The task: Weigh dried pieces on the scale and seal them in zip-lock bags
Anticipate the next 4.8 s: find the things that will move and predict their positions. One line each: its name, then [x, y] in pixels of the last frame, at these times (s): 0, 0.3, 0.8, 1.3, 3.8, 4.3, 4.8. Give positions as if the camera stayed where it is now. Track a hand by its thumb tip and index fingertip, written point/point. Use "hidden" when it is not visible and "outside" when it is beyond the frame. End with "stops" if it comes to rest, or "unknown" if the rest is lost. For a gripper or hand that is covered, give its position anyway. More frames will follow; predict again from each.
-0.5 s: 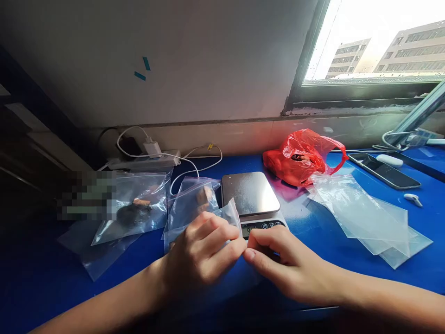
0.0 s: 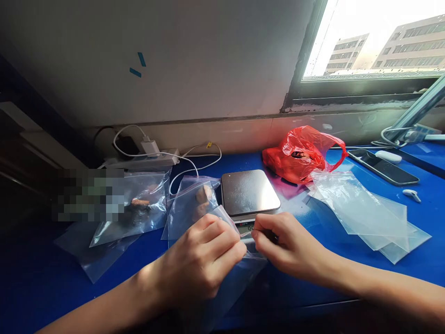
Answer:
clear zip-lock bag (tan dried pieces): [222, 278] [215, 281] [207, 270] [205, 267] [356, 142] [333, 126] [311, 140]
left hand: [229, 249]/[242, 254] [236, 244]/[240, 239] [210, 216]/[218, 220] [209, 213]/[213, 213] unknown
right hand: [255, 241]/[263, 253] [252, 248]/[258, 258] [246, 268]/[241, 252] [245, 259]/[253, 257] [368, 140]/[372, 138] [339, 109]/[350, 125] unknown

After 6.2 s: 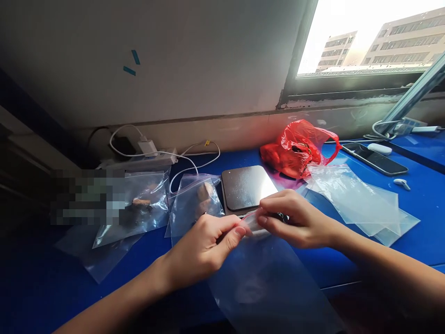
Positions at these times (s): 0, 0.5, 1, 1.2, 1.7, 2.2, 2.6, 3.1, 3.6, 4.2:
clear zip-lock bag (tan dried pieces): [268, 278] [268, 246] [290, 292] [287, 290] [280, 281] [239, 236] [260, 242] [318, 206] [333, 203] [360, 200]
clear zip-lock bag (dark dried pieces): [191, 212] [191, 212] [191, 212] [191, 212] [191, 212] [191, 212] [191, 212] [191, 212] [200, 228] [215, 241]
left hand: [246, 230]/[250, 243] [223, 211]/[219, 222] [241, 234]/[240, 246] [240, 233]/[238, 245] [236, 236]/[235, 248] [198, 195]/[199, 204] [213, 204]/[214, 211] [208, 196]/[209, 186] [192, 192]/[186, 194] [204, 194]/[210, 193]
right hand: [263, 223]/[275, 236] [274, 187]/[276, 202] [250, 237]/[228, 222] [250, 238]/[227, 227] [251, 231]/[238, 227] [287, 183]/[289, 163] [277, 178]/[276, 178] [325, 177]/[319, 178] unknown

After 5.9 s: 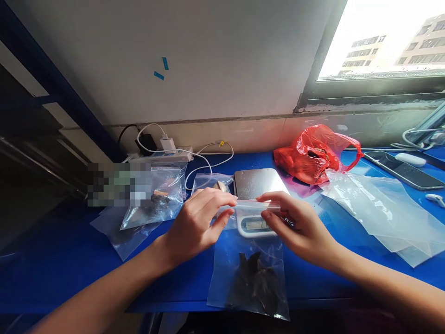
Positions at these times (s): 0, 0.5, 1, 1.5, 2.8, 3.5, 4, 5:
clear zip-lock bag (dark dried pieces): [250, 260] [250, 262] [250, 270] [254, 287] [255, 294] [257, 295] [254, 301] [253, 298]
left hand: [231, 210]/[236, 206] [228, 206]/[232, 205] [232, 208]/[237, 213] [239, 221]/[243, 223] [243, 228]/[248, 231] [246, 219]/[248, 226] [246, 240]/[244, 250] [242, 244]/[249, 236]
right hand: [264, 215]/[256, 207] [266, 216]/[258, 209] [265, 217]/[260, 212] [260, 223]/[256, 224] [259, 225]/[256, 227] [260, 227]/[258, 232] [255, 243]/[252, 242] [263, 255]/[258, 264]

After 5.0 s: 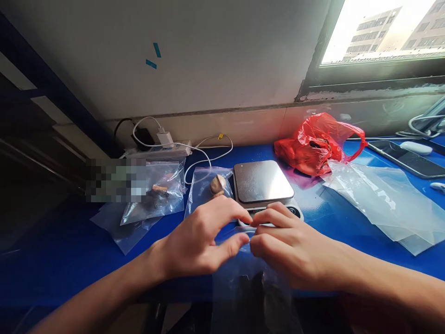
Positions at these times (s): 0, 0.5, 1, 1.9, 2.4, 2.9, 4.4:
clear zip-lock bag (dark dried pieces): [254, 289] [264, 250] [236, 174] [362, 117] [334, 107] [372, 80] [279, 249]
left hand: [242, 237]/[249, 229] [221, 212]/[233, 214] [183, 160]/[181, 165] [227, 201]/[234, 196] [223, 204]/[234, 203] [227, 202]/[235, 184] [238, 203]/[237, 211]
right hand: [263, 247]/[258, 256] [286, 189]/[290, 171] [266, 224]/[257, 186] [385, 119]/[384, 115] [350, 90]/[359, 89] outside [297, 198]/[308, 211]

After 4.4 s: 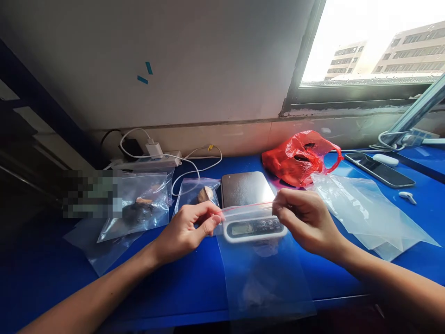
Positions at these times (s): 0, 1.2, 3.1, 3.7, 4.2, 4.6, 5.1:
clear zip-lock bag (dark dried pieces): [263, 264] [265, 297] [357, 208] stops
clear zip-lock bag (round beige and brown pieces): [200, 198] [200, 198] [200, 198] [194, 218] [201, 230] [214, 248] [216, 249]
left hand: [223, 217]/[222, 225] [232, 251]/[227, 271] [198, 202]/[195, 180] [196, 189]/[203, 183] [198, 200]/[202, 195] stops
right hand: [277, 211]/[288, 224] [244, 248]/[251, 256] [381, 157]/[382, 148] [231, 217]/[230, 218] [236, 237]/[232, 236] [236, 225]/[240, 217] [239, 226]/[240, 233]

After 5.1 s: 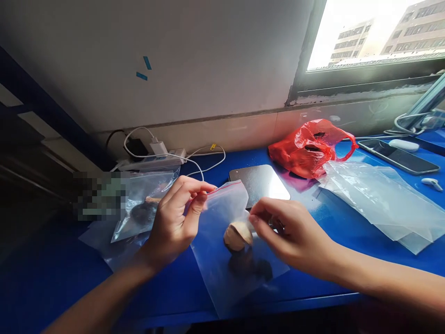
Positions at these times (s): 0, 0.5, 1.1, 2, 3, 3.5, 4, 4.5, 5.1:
clear zip-lock bag (round beige and brown pieces): [236, 246] [244, 220] [238, 245] [239, 277] [259, 287] [216, 221] [218, 238] [220, 273] [221, 293]
left hand: [204, 194]/[214, 192] [214, 192]/[204, 171] [216, 199]/[217, 190] [224, 215]/[223, 217] [228, 219]/[233, 216] [192, 180]/[194, 173] [201, 188]/[207, 182] [218, 204]/[224, 210] [236, 228]/[240, 233]
right hand: [252, 220]/[254, 227] [264, 186]/[271, 198] [244, 227]/[247, 190] [246, 242]/[235, 204] [253, 234]/[237, 207] [247, 238]/[237, 203] [254, 243]/[226, 241] [255, 209]/[257, 204] [246, 238]/[245, 225]

